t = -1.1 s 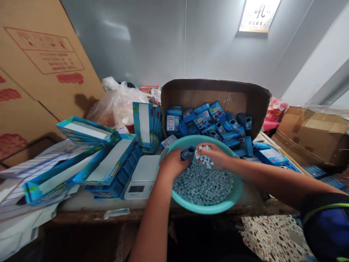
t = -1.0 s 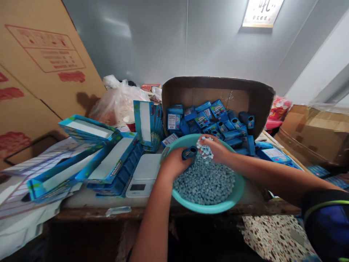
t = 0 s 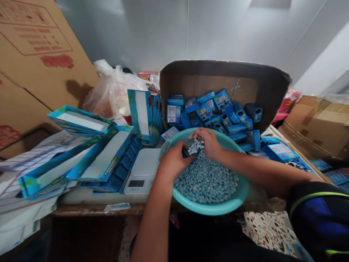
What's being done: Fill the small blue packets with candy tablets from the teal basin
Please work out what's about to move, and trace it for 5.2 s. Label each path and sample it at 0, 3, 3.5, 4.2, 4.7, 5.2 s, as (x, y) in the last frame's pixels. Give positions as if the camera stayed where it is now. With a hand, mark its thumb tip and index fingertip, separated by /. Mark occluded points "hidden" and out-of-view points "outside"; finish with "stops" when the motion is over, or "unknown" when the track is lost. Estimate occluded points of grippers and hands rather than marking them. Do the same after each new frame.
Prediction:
left hand: (192, 157)/(189, 149) (192, 162)/(189, 149) (192, 162)/(191, 148) (189, 158)/(190, 147) (190, 158)/(194, 143) (192, 149)/(193, 137)

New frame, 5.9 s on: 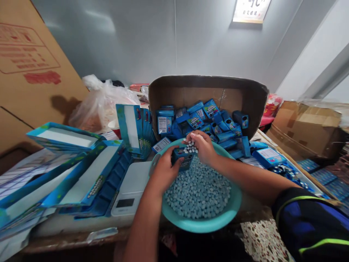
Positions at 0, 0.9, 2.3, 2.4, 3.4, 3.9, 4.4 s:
small blue candy packet: (182, 157) (178, 156) (178, 160) (177, 160) (177, 161) (177, 162) (165, 153)
left hand: (182, 158)/(181, 147) (179, 158)/(176, 149) (179, 159)/(176, 150) (179, 159)/(175, 149) (179, 159)/(175, 150) (179, 159)/(174, 150) (165, 151)/(158, 146)
right hand: (190, 134)/(194, 142) (190, 133)/(194, 145) (184, 139)/(182, 145) (183, 139)/(181, 146) (183, 151)/(182, 152) (185, 151)/(179, 150) (173, 198)/(173, 180)

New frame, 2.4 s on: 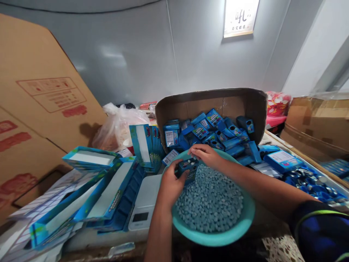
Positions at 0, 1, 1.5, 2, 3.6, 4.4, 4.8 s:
small blue candy packet: (187, 170) (186, 171) (186, 171) (175, 164) (192, 172) (185, 170) (183, 170)
left hand: (188, 169)/(184, 160) (188, 169)/(183, 160) (187, 169)/(182, 160) (174, 162)/(167, 158) (192, 173)/(189, 162) (185, 170)/(181, 160) (185, 170)/(179, 160)
right hand: (190, 150)/(189, 156) (191, 161)/(190, 162) (193, 160)/(188, 160) (186, 209)/(185, 190) (197, 149)/(193, 153) (188, 159)/(190, 163) (188, 162)/(188, 163)

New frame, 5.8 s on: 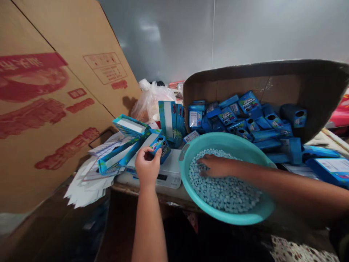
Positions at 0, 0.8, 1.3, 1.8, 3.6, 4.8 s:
small blue candy packet: (159, 149) (150, 129) stops
left hand: (162, 150)/(153, 153) (151, 188)/(150, 190) (153, 189)/(151, 193) (143, 164)/(125, 156) (142, 167)/(136, 175) (201, 140)/(191, 138)
right hand: (200, 176)/(197, 164) (210, 175)/(211, 176) (209, 178)/(212, 177) (186, 152)/(181, 150) (187, 112)/(181, 112) (213, 151)/(213, 139)

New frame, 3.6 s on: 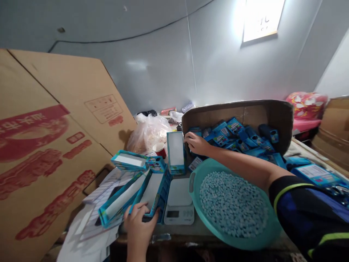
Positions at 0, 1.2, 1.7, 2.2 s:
small blue candy packet: hidden (202, 166) (206, 170) (205, 174)
left hand: (154, 206)/(148, 216) (209, 167)/(199, 165) (210, 178)/(201, 170) (208, 182)/(202, 170)
right hand: (190, 141)/(184, 141) (219, 174)/(216, 162) (206, 204)/(201, 196) (242, 241)/(209, 218)

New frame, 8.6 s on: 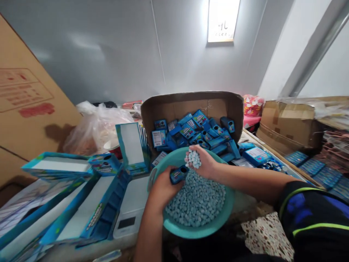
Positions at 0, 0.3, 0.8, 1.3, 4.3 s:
left hand: (182, 181)/(179, 170) (185, 184)/(183, 172) (188, 184)/(185, 171) (189, 184)/(185, 169) (180, 176)/(176, 172)

